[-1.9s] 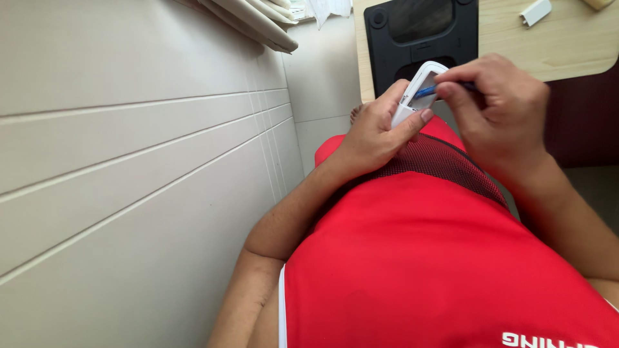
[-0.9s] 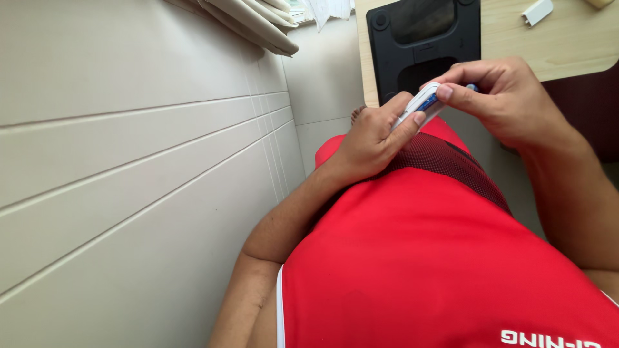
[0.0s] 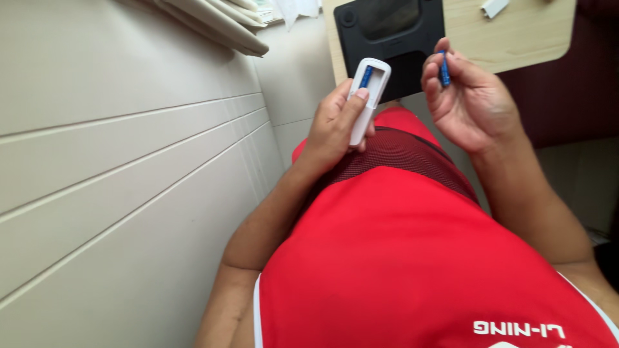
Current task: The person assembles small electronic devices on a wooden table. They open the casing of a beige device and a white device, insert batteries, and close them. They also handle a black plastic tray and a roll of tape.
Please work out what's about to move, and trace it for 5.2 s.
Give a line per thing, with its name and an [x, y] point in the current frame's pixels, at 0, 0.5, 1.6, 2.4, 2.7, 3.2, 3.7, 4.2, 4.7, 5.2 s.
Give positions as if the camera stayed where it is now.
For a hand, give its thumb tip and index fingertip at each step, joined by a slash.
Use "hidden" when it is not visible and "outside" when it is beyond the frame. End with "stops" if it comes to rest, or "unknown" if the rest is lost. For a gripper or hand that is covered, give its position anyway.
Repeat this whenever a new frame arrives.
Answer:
white remote control: [366, 100] [366, 95] [381, 98] [406, 105] [412, 87] [472, 54] [475, 27] [497, 31] [489, 42] [483, 51]
white battery cover: [494, 7] [494, 7] [494, 7] [494, 7] [494, 7] [486, 25] [488, 9] [512, 21] [484, 46] [491, 47]
blue battery: [366, 78] [369, 80] [389, 87] [414, 96] [396, 86] [419, 74] [438, 50] [453, 66] hidden hidden
blue battery: [444, 69] [450, 92] [395, 92] [421, 99] [403, 90] [427, 77] [446, 52] hidden hidden hidden
left hand: [363, 90]/[375, 99] [376, 97]/[377, 96] [389, 120]/[388, 95] [400, 130]/[405, 111] [397, 98]/[398, 104] [423, 81]/[422, 95] [453, 73]/[440, 69] [476, 68]/[457, 75] [477, 73]/[459, 75] [467, 75]/[451, 64]
right hand: [452, 56]/[443, 44] [420, 83]/[431, 82] [386, 110]/[391, 94] [403, 112]/[418, 85] [453, 57]/[454, 47] [489, 40]/[482, 19] [487, 21]/[481, 9] [491, 41]/[485, 25] [480, 59]/[471, 57] [477, 70]/[464, 69]

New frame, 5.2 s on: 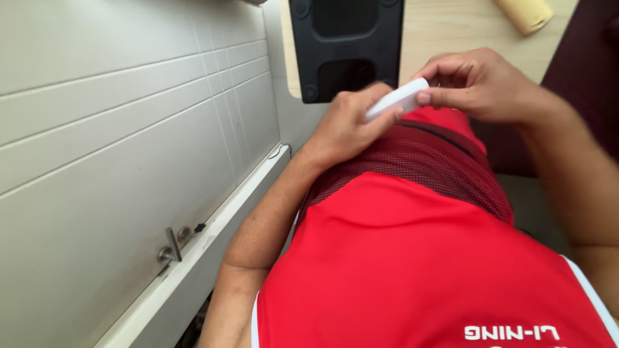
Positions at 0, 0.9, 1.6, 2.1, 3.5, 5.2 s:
white remote control: [395, 102] [452, 12] outside stops
white battery cover: [410, 95] [465, 24] [429, 2] stops
black battery cover: [346, 49] [346, 49] [336, 53] [329, 56] hidden [314, 41]
left hand: [400, 109]/[392, 92] [329, 92]/[328, 60] [331, 71]/[347, 46] [342, 82]/[345, 53] [331, 75]/[331, 70] [334, 61]/[330, 58]
right hand: [429, 97]/[420, 91] [452, 42]/[469, 24] [376, 50]/[378, 28] [361, 66]/[362, 59] [372, 40]/[383, 21] [360, 38]/[358, 10]

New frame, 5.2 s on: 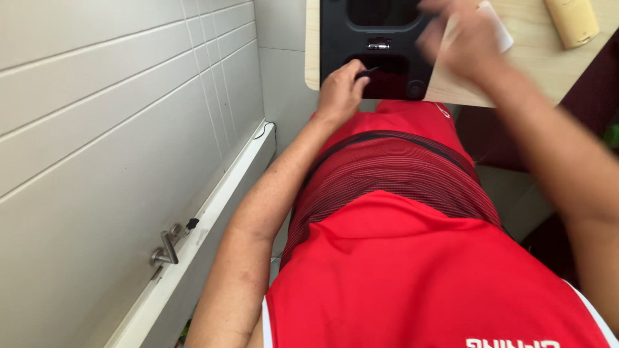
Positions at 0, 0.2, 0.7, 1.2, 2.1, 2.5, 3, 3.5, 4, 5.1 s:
black square scale: [377, 41] [377, 41] [377, 41] [377, 41] [377, 41] [377, 41] [358, 48] [370, 65] stops
black battery cover: [367, 72] [381, 71] hidden hidden [405, 72] [429, 68] [448, 96] [463, 100] [451, 148] [383, 165]
black and silver battery: [379, 46] [379, 46] [368, 40] [371, 41] [377, 44] hidden hidden hidden hidden hidden
left hand: [367, 77]/[363, 73] [380, 76]/[375, 70] [369, 42]/[316, 7] [373, 46]/[322, 7] [363, 49]/[362, 46] [353, 54]/[349, 52] [323, 86]/[318, 86] [311, 107]/[307, 108] [314, 161]/[312, 161] [385, 163]/[384, 165]
right hand: [407, 62]/[411, 32] [388, 77]/[386, 66] [407, 78]/[406, 67] [402, 84]/[401, 65] [413, 76]/[414, 69] [434, 69]/[432, 67] [459, 93]/[455, 96] [475, 100]/[469, 103] [457, 158]/[456, 157] [441, 145]/[445, 135]

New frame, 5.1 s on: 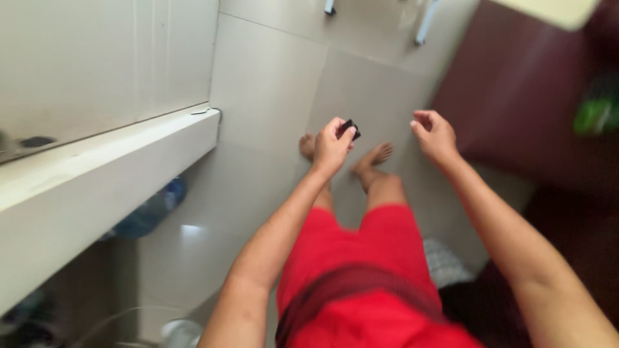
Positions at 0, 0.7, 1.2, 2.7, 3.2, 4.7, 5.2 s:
white battery cover: [461, 1] [461, 1] [461, 1] [461, 1] [443, 7] outside outside
black battery cover: [349, 130] [349, 55] [349, 52] outside hidden hidden hidden
black and silver battery: hidden [396, 10] [389, 38] outside hidden hidden hidden
left hand: [353, 127]/[351, 132] [351, 53]/[351, 57] [350, 49]/[350, 53] outside outside outside outside
right hand: [413, 122]/[416, 114] [399, 33]/[403, 10] [386, 38]/[390, 35] outside outside outside outside

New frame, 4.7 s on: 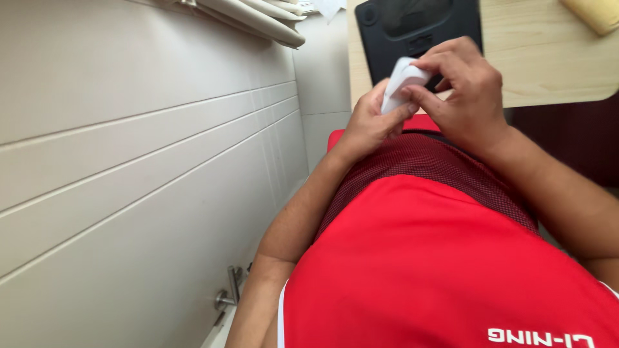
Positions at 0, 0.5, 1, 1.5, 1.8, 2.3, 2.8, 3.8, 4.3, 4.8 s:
white remote control: [398, 89] [369, 113] [360, 98] [357, 95] [367, 90] [389, 68] [432, 55] [435, 43] [452, 38] [420, 68]
white battery cover: [412, 76] [399, 97] hidden hidden hidden hidden [440, 18] [428, 15] [430, 17] [417, 46]
blue battery: hidden [373, 102] [365, 95] [362, 92] [376, 86] [396, 64] [440, 50] hidden hidden hidden
blue battery: hidden [381, 107] [371, 98] [368, 94] [395, 86] [441, 73] [471, 66] [447, 55] [449, 59] outside
left hand: [411, 102]/[413, 93] [369, 128]/[384, 115] [363, 114]/[374, 101] [358, 110]/[363, 100] [368, 105]/[373, 99] [391, 83]/[397, 66] [437, 71]/[441, 42] [433, 62]/[440, 28] [427, 64]/[435, 23] [425, 81]/[426, 59]
right hand: [409, 87]/[420, 71] [399, 94]/[399, 83] [356, 111]/[367, 88] [347, 107]/[363, 77] [361, 98]/[380, 81] [442, 47]/[426, 30] [462, 38]/[445, 42] [456, 28]/[430, 35] [469, 26]/[442, 25] outside

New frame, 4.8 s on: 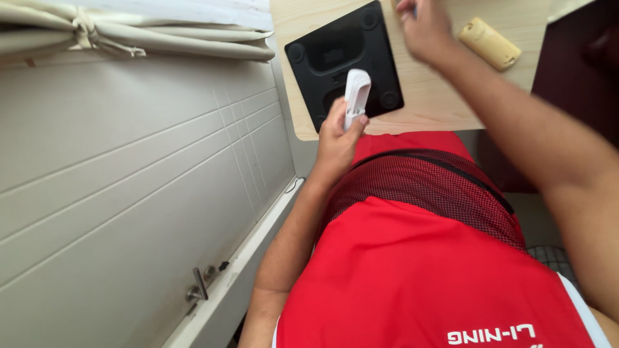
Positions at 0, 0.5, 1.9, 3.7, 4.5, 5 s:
white remote control: [355, 104] [360, 118] [374, 110] [407, 46] stops
white battery cover: [354, 81] [380, 98] [382, 101] [415, 54] stops
left hand: [366, 113]/[366, 92] [366, 124]/[373, 109] [382, 114]/[380, 120] [328, 120]/[324, 111] [347, 111]/[353, 83] [346, 106]/[357, 78]

